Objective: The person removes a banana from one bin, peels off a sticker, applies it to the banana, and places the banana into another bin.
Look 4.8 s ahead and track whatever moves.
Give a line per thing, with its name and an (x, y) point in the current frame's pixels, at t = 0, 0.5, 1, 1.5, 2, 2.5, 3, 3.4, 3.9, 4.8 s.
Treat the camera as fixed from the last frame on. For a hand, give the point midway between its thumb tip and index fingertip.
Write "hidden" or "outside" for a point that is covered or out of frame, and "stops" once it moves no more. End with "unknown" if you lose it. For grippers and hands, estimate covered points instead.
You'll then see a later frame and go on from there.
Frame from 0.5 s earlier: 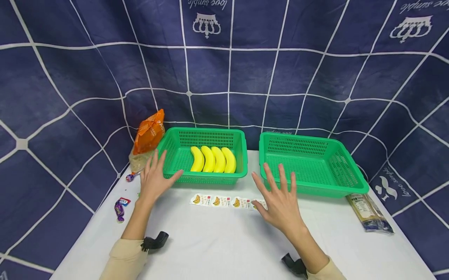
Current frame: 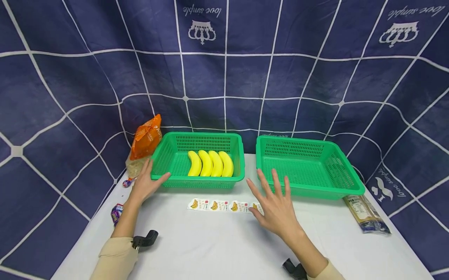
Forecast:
right hand: (246, 197) (237, 181) (209, 165) (197, 152) (193, 148) (189, 148) (191, 151) (190, 158) (188, 162) (191, 154)

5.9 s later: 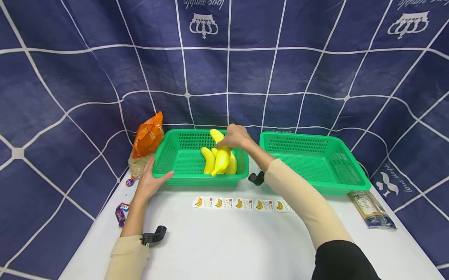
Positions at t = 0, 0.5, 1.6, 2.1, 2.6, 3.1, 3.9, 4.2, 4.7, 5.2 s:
yellow banana: (223, 153) (238, 171) (259, 242) (261, 243) (261, 243) (262, 244) (262, 244) (262, 244) (261, 244) (261, 258)
left hand: (157, 165) (156, 165) (156, 165) (155, 165) (160, 172) (186, 202) (194, 207) stops
right hand: (219, 147) (235, 167) (253, 230) (254, 233) (254, 233) (254, 234) (253, 235) (254, 234) (254, 234) (253, 229)

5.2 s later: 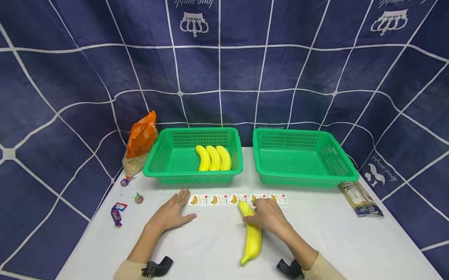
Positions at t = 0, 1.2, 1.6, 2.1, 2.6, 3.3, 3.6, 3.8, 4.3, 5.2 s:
white sticker with banana picture: (199, 200) (199, 200) (199, 200) (196, 200) (196, 200) (196, 201) (196, 202) (199, 202) (206, 200) (224, 200)
right hand: (247, 222) (190, 199) (190, 203) (190, 202) (190, 203) (193, 199) (194, 199) (196, 200) (200, 196) (221, 195)

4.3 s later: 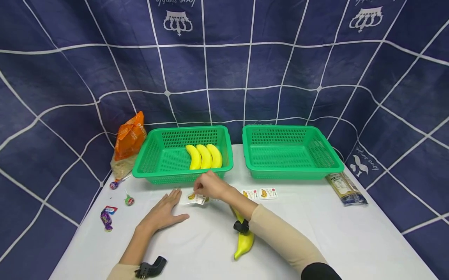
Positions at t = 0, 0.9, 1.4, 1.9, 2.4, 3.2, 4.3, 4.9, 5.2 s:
white sticker with banana picture: (196, 198) (214, 196) (217, 195) (220, 197) (229, 199) (243, 218) stops
left hand: (180, 206) (184, 202) (221, 215) (238, 221) (239, 222) (237, 221) (237, 218) (236, 214) unknown
right hand: (191, 194) (211, 192) (214, 191) (217, 192) (229, 194) (245, 213) stops

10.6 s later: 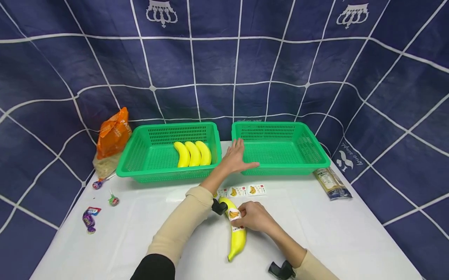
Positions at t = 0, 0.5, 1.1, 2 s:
yellow banana: (239, 229) (238, 229) (255, 213) (289, 145)
white sticker with banana picture: (236, 219) (234, 219) (253, 206) (285, 141)
right hand: (235, 226) (231, 225) (249, 209) (284, 143)

